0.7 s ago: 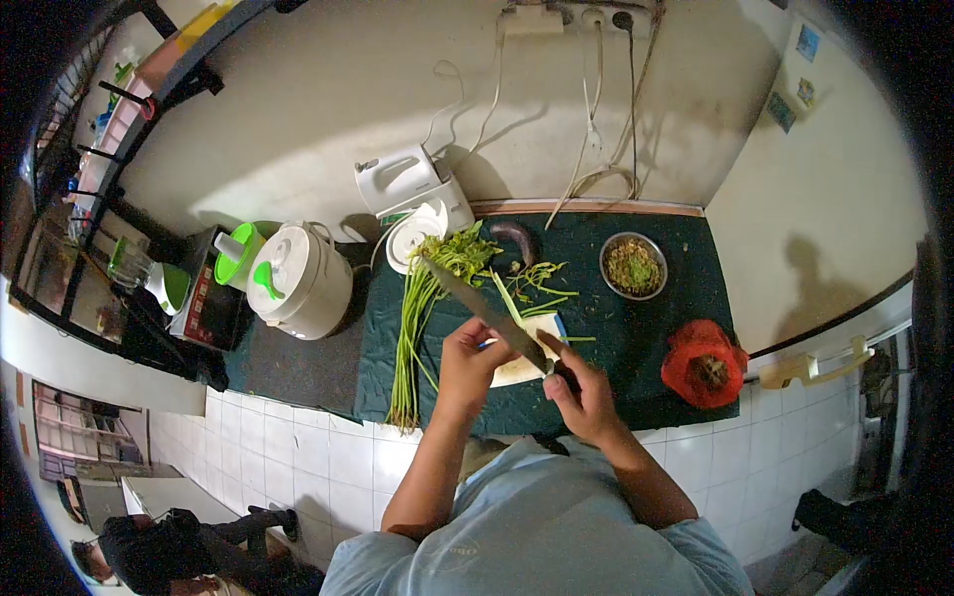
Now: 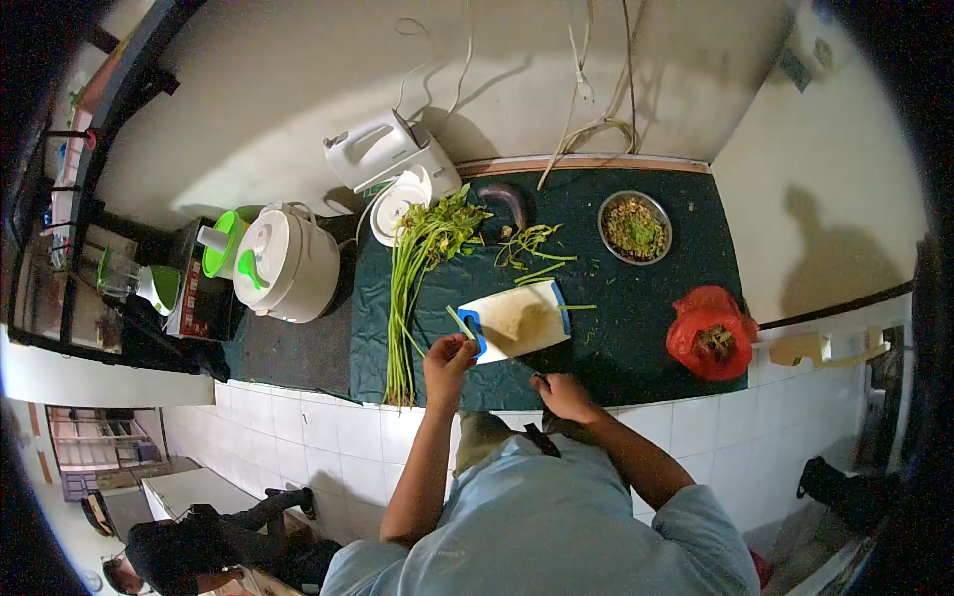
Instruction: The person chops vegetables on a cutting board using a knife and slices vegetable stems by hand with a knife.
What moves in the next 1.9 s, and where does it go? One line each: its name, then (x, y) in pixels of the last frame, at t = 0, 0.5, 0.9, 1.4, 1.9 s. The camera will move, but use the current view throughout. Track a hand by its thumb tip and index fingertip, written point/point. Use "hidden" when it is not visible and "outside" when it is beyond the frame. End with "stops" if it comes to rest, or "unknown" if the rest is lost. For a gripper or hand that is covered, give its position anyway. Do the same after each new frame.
large kitchen knife: (528, 370) (542, 355) (556, 328) (491, 333) (475, 333)
short green vegetable stem: (461, 323) (477, 308) (484, 313) (504, 304) (501, 300)
left hand: (469, 343)/(465, 339) (487, 331)/(483, 326) (498, 334)/(493, 332) (504, 338)/(503, 324) (502, 342)/(501, 325)
right hand: (535, 381)/(548, 391) (551, 367)/(563, 378) (570, 355)/(578, 368) (537, 384)/(541, 338) (535, 387)/(536, 338)

